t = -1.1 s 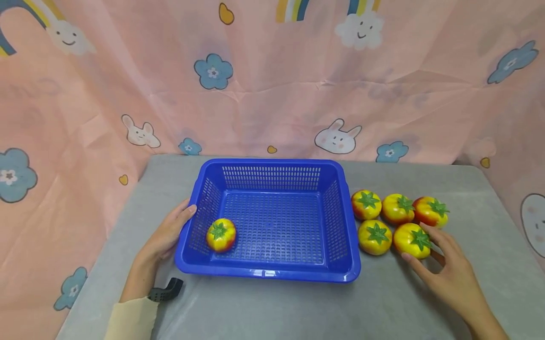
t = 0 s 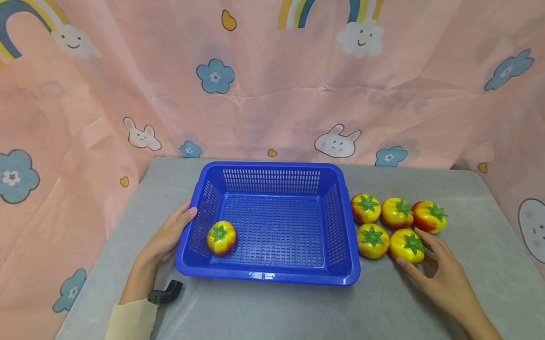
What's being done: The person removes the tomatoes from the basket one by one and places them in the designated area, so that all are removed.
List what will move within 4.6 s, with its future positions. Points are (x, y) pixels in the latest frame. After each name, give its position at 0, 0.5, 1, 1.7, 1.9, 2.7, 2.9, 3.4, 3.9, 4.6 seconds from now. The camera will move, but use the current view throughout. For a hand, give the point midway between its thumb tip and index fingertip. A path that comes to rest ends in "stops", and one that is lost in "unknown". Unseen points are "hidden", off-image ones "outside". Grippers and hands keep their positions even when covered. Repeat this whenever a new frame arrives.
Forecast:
right hand: (411, 241) (411, 241) (414, 241) (411, 235) (401, 234) (357, 230) (346, 227) (300, 220) (270, 209) (239, 219)

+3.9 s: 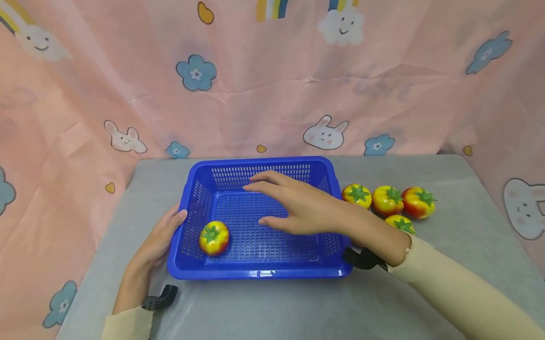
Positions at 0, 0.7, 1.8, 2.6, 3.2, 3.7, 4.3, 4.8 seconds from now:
yellow-red tomato: (215, 238) (215, 238) (213, 239) (213, 239) (217, 227) (226, 213) (256, 209) (281, 203)
right hand: (260, 206) (230, 218) (215, 239) (215, 240) (220, 227) (229, 213) (259, 208) (285, 204)

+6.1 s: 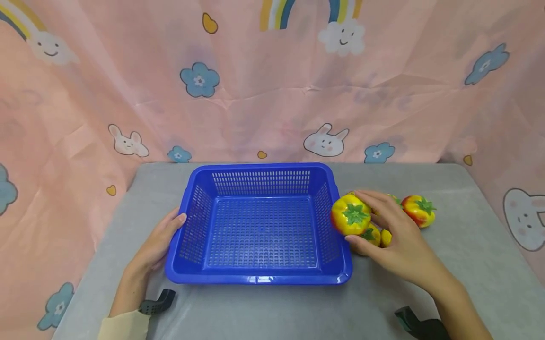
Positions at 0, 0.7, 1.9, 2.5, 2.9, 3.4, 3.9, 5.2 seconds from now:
yellow-red tomato: (351, 215) (393, 222) (426, 229) (434, 232) (435, 234) (434, 237) (431, 240) (431, 241)
right hand: (354, 215) (398, 220) (434, 225) (442, 226) (444, 228) (443, 232) (438, 232) (438, 233)

